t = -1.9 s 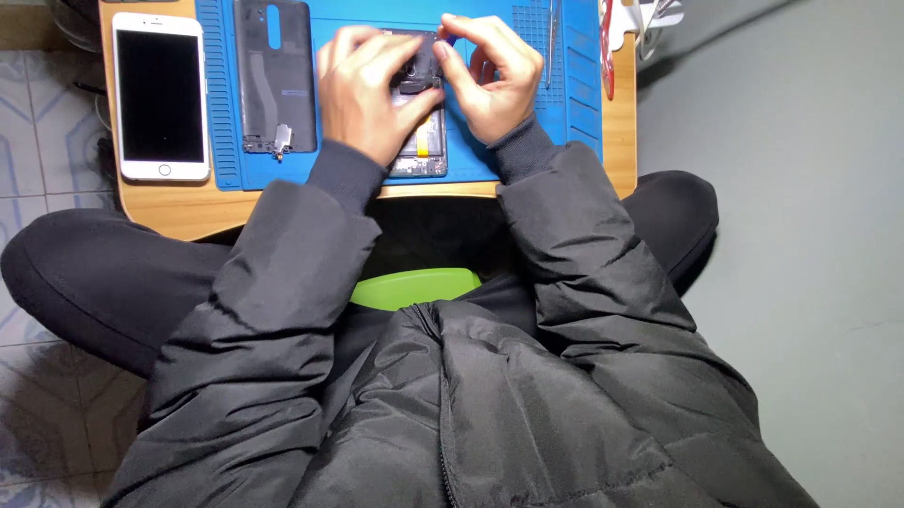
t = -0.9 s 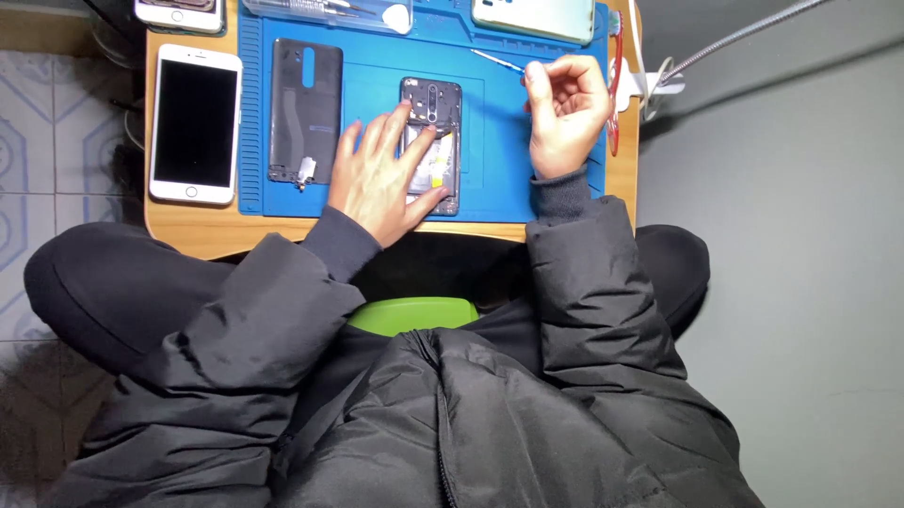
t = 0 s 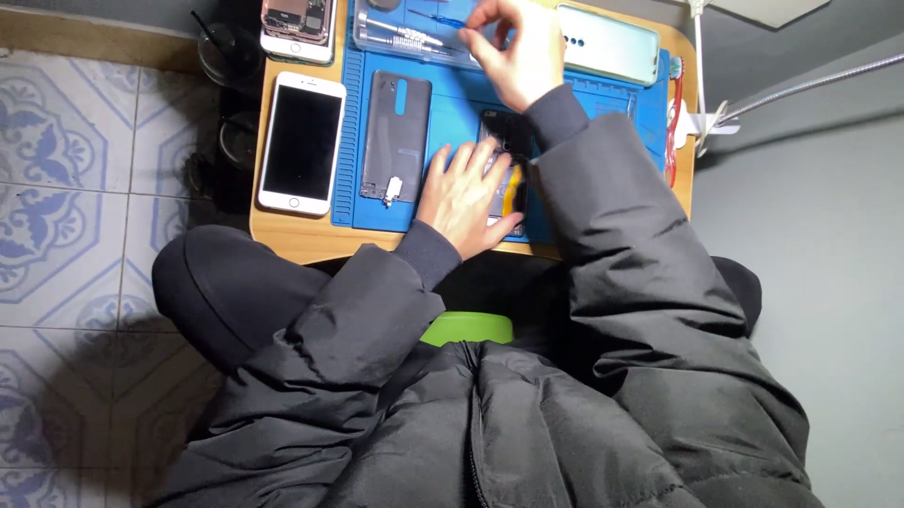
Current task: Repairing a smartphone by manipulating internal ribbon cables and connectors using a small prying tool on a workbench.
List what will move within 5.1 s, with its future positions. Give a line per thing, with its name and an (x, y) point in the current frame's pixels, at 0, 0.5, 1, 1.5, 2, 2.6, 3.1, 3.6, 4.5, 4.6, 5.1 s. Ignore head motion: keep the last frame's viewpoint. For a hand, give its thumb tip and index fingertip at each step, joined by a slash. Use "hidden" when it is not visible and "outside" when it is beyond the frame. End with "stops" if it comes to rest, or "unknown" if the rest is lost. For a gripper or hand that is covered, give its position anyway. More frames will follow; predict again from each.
small blue screwdriver: (445, 21) (429, 15) stops
metal tweezers: (628, 125) (628, 125) (629, 124) (631, 122) (633, 120) (550, 55) (544, 59) (543, 59) (588, 152) (579, 170) (578, 195)
left hand: (519, 215)/(504, 159) (524, 212)/(498, 167) (527, 212)/(508, 156) (521, 236)/(509, 166) (522, 239)/(507, 166) (522, 237)/(510, 162) (523, 242)/(510, 167) (524, 242)/(510, 167) (509, 180)/(505, 163) (512, 178)/(511, 168) (512, 174)/(513, 173)
right hand: (463, 29)/(475, 33) (450, 24)/(448, 20) (606, 97)/(606, 102) (625, 122)/(626, 119) (604, 103)/(604, 94) (524, 49)/(523, 54) (521, 52)/(519, 56) (520, 53)/(518, 56) (561, 140)/(561, 145) (556, 161)/(556, 166) (547, 183)/(544, 189)

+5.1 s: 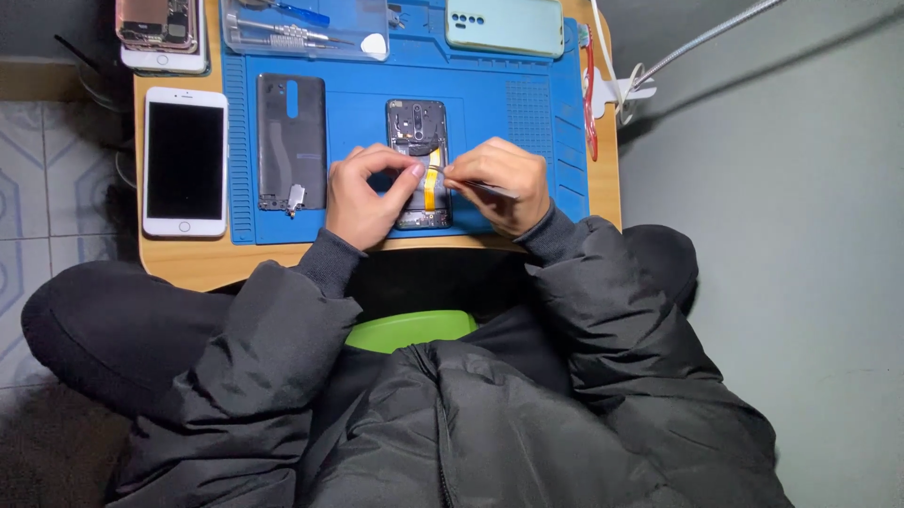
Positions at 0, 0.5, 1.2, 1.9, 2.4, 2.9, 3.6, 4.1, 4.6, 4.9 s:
metal tweezers: (477, 183) (485, 177) (486, 180) (481, 182) (481, 182) (498, 167) (492, 167) (489, 173) stops
right hand: (444, 176)/(444, 182) (454, 171)/(455, 174) (454, 176)/(453, 177) (451, 177)/(450, 178) (449, 174)/(450, 178) (468, 164)/(468, 165) (461, 166)/(460, 168) (458, 173)/(457, 172) stops

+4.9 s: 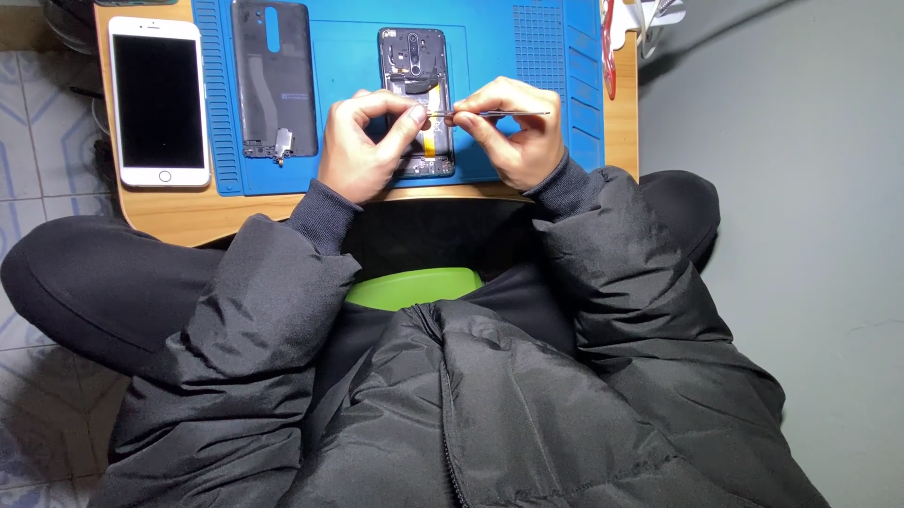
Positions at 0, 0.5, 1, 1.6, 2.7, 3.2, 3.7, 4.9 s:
metal tweezers: (496, 113) (496, 114) (495, 116) (500, 106) (508, 83) (484, 61) (480, 65) (482, 69)
left hand: (421, 113)/(423, 118) (422, 114)/(419, 119) (424, 113)/(422, 117) (422, 114)/(423, 113) (418, 116)/(414, 117) (416, 123)/(408, 85) (417, 121)/(408, 85) (427, 119)/(405, 76)
right hand: (457, 114)/(459, 113) (456, 115)/(459, 113) (455, 116)/(458, 113) (462, 104)/(459, 106) (478, 76)/(475, 84) (455, 55)/(450, 67) (448, 61)/(446, 68) (450, 65)/(448, 73)

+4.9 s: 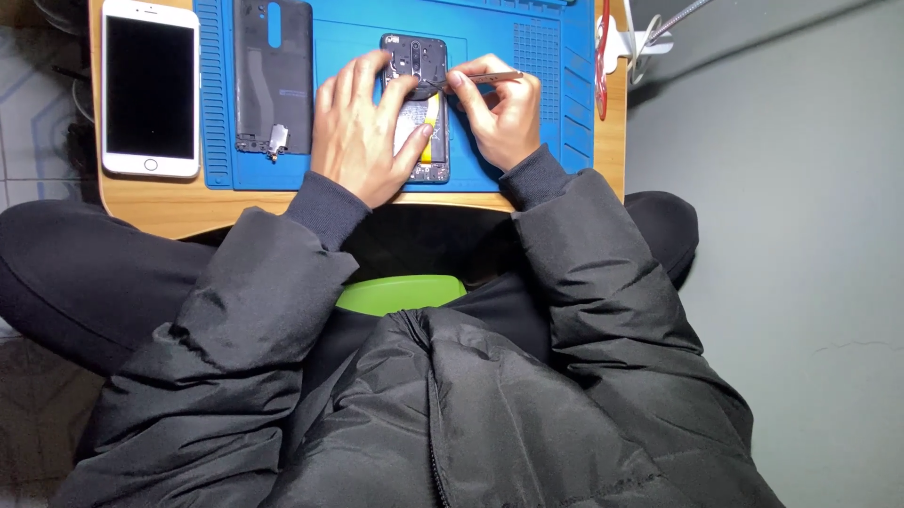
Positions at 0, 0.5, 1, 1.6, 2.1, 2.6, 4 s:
metal tweezers: (484, 79) (581, 46) (573, 53) (555, 50) (551, 45) (546, 50) (546, 50)
left hand: (426, 124)/(407, 80) (442, 130)/(423, 76) (446, 135)/(426, 74) (446, 134)/(426, 80) (446, 135)/(426, 78) (449, 138)/(428, 77) (444, 143)/(429, 81)
right hand: (453, 72)/(450, 80) (555, 27)/(553, 29) (564, 44)/(562, 21) (548, 65)/(557, 27) (547, 64)/(555, 29) (527, 58)/(542, 36) unknown

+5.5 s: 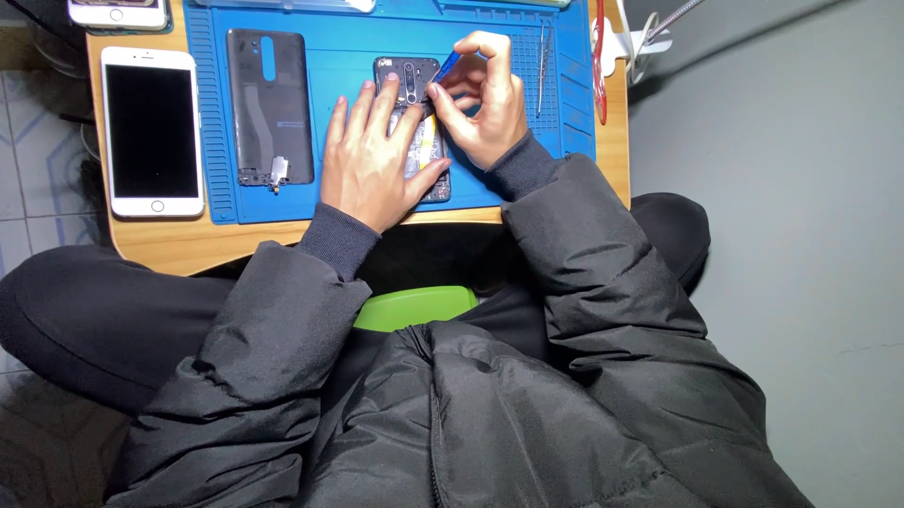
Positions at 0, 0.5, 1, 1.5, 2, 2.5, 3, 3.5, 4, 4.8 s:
small blue screwdriver: (446, 68) (442, 67) (435, 66) (430, 60) (425, 63) stops
right hand: (430, 85)/(459, 54) (429, 86)/(456, 54) (427, 83)/(446, 51) (430, 66)/(426, 44) (428, 63)/(423, 44) (429, 67)/(424, 49) (424, 67)/(425, 56) stops

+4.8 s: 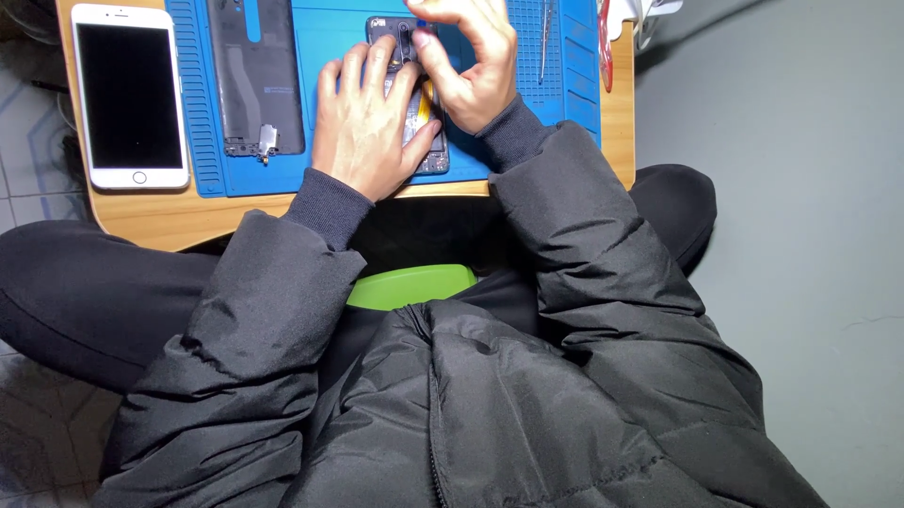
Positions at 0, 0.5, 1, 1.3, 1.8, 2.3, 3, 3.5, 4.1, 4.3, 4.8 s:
left hand: (438, 120)/(411, 63) (437, 121)/(410, 62) (436, 120)/(409, 64) (437, 122)/(408, 66) (438, 122)/(408, 64) (441, 123)/(412, 60) (441, 124)/(411, 65) (438, 123)/(409, 58) (433, 116)/(416, 67) (426, 112)/(421, 71) (424, 112)/(420, 79)

